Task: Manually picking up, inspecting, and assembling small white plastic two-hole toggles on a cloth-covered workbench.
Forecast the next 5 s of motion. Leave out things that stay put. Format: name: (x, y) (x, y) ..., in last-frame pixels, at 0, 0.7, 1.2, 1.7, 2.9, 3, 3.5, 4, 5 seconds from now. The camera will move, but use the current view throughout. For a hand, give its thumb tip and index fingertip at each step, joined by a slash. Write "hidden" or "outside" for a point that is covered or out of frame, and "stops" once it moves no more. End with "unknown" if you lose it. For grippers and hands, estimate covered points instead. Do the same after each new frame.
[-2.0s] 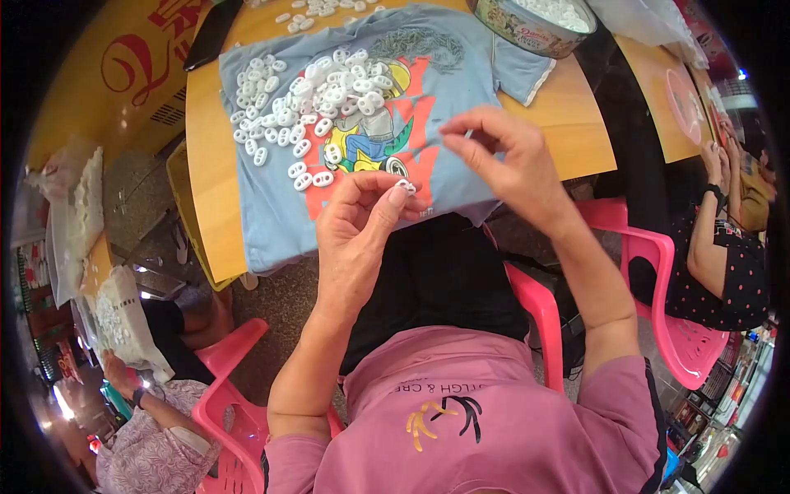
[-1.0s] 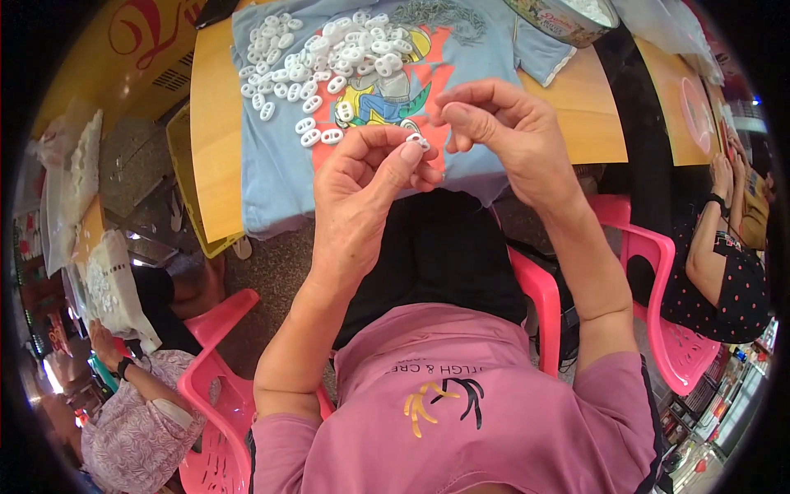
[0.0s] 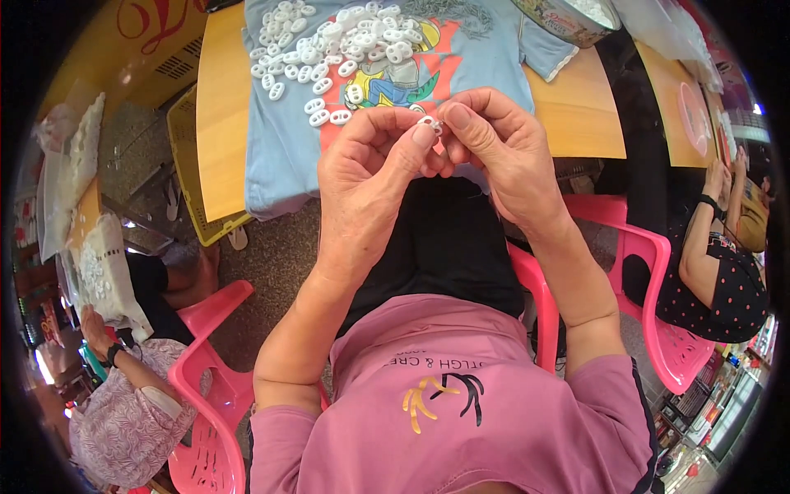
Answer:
white plastic toggle insert: (430, 125) (426, 126) (405, 119) (424, 137) (382, 131) (376, 120) (398, 108) (395, 111) (386, 109)
white two-hole toggle shell: (354, 94) (354, 94) (354, 94) (354, 94) (360, 80) (361, 79) (412, 89) (419, 92) (411, 102)
small metal spring clip: (441, 122) (434, 127) (412, 119) (431, 140) hidden hidden hidden hidden hidden
left hand: (426, 128)/(426, 119) (424, 129)/(421, 123) (401, 121)/(399, 118) (423, 139)/(420, 135) (383, 136)/(383, 135) (377, 128)/(377, 125) (399, 117)/(397, 112) (392, 119)/(391, 114) (387, 114)/(387, 112)
right hand: (457, 110)/(441, 113) (445, 121)/(433, 118) (428, 111)/(420, 117) (444, 133)/(448, 123) (367, 92)/(353, 80) (377, 85)/(365, 72) (435, 96)/(410, 74) (442, 101)/(416, 79) (439, 97)/(409, 89)

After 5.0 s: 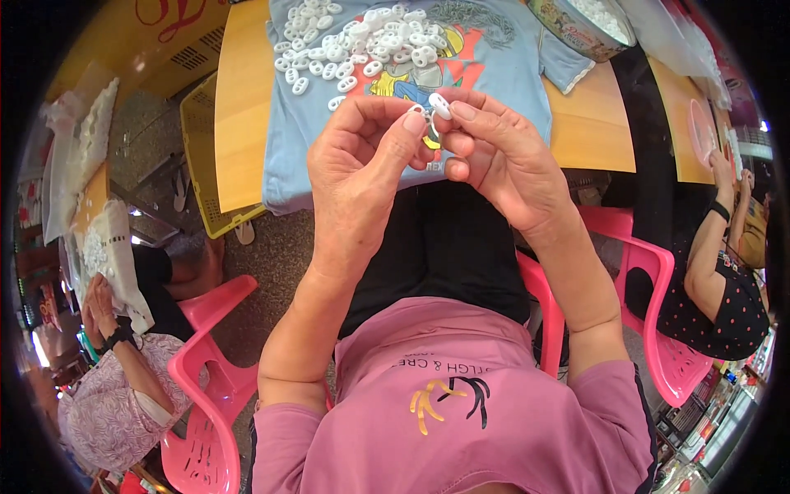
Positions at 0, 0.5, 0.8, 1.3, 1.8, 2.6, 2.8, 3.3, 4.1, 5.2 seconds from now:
white two-hole toggle shell: (441, 106) (449, 103) (446, 112) (454, 110) (445, 110) (435, 117) (434, 115) (448, 112) (428, 133) hidden
left hand: (418, 115)/(416, 114) (425, 119)/(424, 106) (425, 118)/(425, 112) (427, 123)/(421, 119) (426, 123)/(421, 121) (425, 125)/(423, 123) (426, 126)/(423, 123) (424, 123)/(422, 103) (434, 138)/(451, 119) (293, 97)/(290, 78)
right hand: (467, 103)/(437, 94) (458, 112)/(445, 90) (455, 112)/(440, 95) (468, 107)/(449, 90) (460, 109)/(443, 93) (451, 118)/(436, 100) (448, 120)/(434, 101) (464, 112)/(446, 77) (456, 137)/(449, 78) (364, 50)/(367, 45)

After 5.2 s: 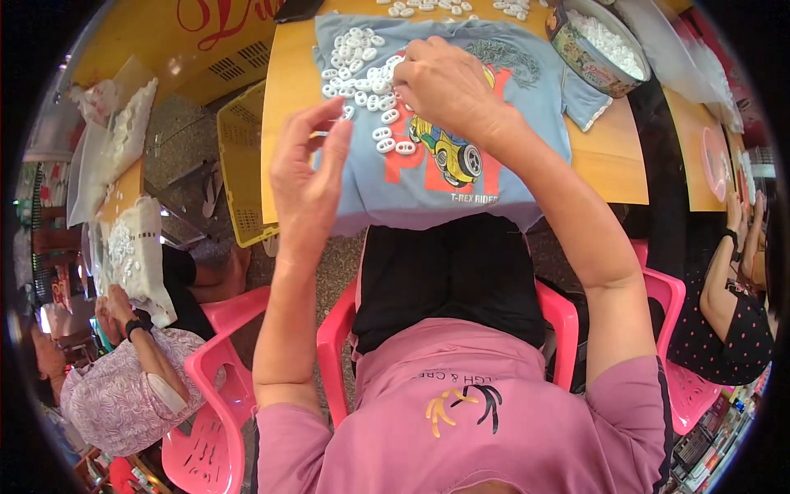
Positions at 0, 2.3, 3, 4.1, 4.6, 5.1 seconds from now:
white plastic toggle insert: hidden (478, 198) (479, 195) (462, 164) (460, 165) (452, 165)
left hand: (344, 124)/(341, 105) (466, 204)/(472, 192) (468, 202)/(473, 190) (458, 171)/(457, 165) (458, 175)/(452, 165) (453, 174)/(448, 169)
right hand: (405, 84)/(408, 78) (489, 101)/(486, 91) (491, 94)/(497, 88) (488, 160)/(474, 155) (483, 159)/(470, 153) (473, 167)/(464, 158)

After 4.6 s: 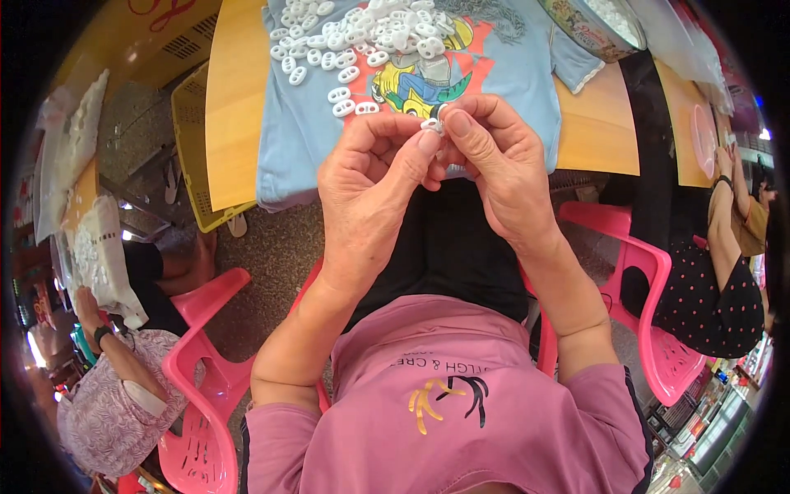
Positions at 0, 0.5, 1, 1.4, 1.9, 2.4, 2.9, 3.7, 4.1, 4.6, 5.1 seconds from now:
white plastic toggle insert: (432, 126) (422, 127) (438, 134) (449, 150) (445, 144) (425, 141) (315, 96) (374, 105) (371, 104) (374, 110) (381, 103)
white two-hole toggle shell: (367, 109) (367, 109) (367, 109) (367, 109) (367, 109) (367, 109) (364, 111) (402, 87) (396, 91) (385, 102) (388, 96)
small metal spring clip: (441, 123) (444, 130) (448, 137) (455, 150) (452, 146) hidden hidden hidden hidden hidden hidden
left hand: (430, 138)/(422, 127) (423, 138)/(418, 132) (435, 140)/(433, 136) (447, 157)/(444, 153) (442, 147)/(438, 146) (424, 144)/(422, 146) (312, 100)/(315, 98) (374, 112)/(372, 109) (371, 110)/(369, 107) (373, 115)/(376, 115) (382, 116)/(383, 105)
right hand: (460, 119)/(444, 112) (449, 128)/(436, 117) (469, 136)/(465, 116) (470, 154)/(471, 144) (465, 148)/(472, 139) (440, 144)/(451, 142) (381, 107)/(378, 95) (414, 95)/(403, 75) (413, 96)/(400, 77) (405, 110)/(398, 82) (407, 101)/(392, 82)

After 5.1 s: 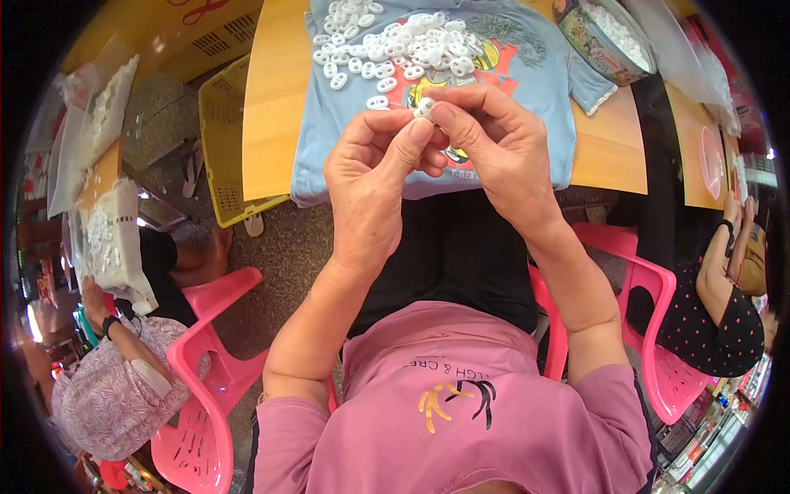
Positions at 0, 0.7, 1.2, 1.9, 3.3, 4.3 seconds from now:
white two-hole toggle shell: (427, 107) (435, 148) (430, 155) (229, 143) hidden hidden
white plastic toggle insert: hidden hidden hidden (455, 67) (455, 115) (470, 143)
left hand: (420, 125)/(420, 115) (447, 171)/(460, 115) (447, 181)/(460, 136) (202, 129)/(187, 118) (453, 120)/(451, 116) (468, 147)/(467, 140)
right hand: (443, 113)/(430, 95) (458, 151)/(459, 54) (455, 160)/(458, 54) (477, 74)/(474, 66) (473, 122)/(472, 121) (536, 69)/(540, 63)

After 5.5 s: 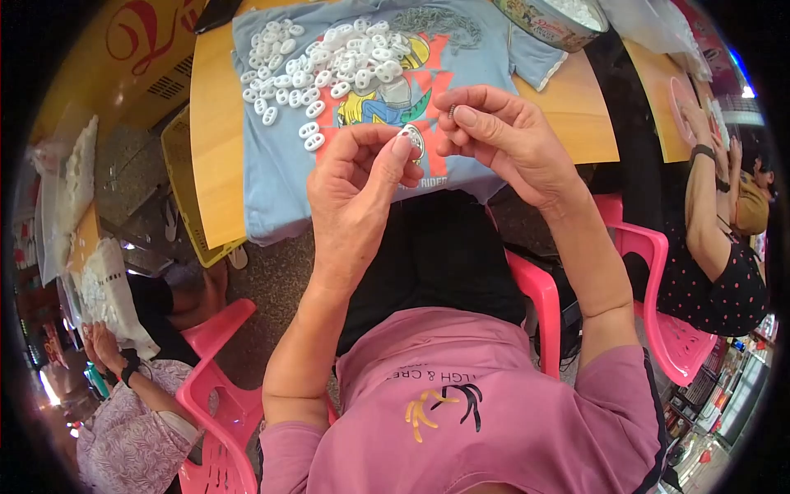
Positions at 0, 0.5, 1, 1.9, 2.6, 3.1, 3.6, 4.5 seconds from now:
white plastic toggle insert: (405, 133) (416, 142) (415, 141) (414, 139) (415, 147) (356, 154) (283, 184) (377, 133)
white two-hole toggle shell: (314, 142) (314, 142) (314, 142) (314, 142) (314, 142) (314, 142) (339, 134) (400, 119)
small metal spring clip: (452, 111) (426, 135) (425, 135) (420, 137) (421, 149) (368, 153) (291, 182) hidden
left hand: (402, 142)/(403, 136) (409, 148)/(409, 140) (410, 147)/(410, 137) (411, 142)/(409, 139) (413, 152)/(410, 149) (352, 160)/(353, 157) (278, 188)/(285, 184) (372, 135)/(378, 137)
right hand: (467, 110)/(438, 102) (440, 130)/(420, 125) (442, 134)/(426, 128) (436, 134)/(429, 131) (433, 147)/(436, 140) (385, 140)/(385, 137) (343, 142)/(318, 141) (415, 117)/(398, 98)

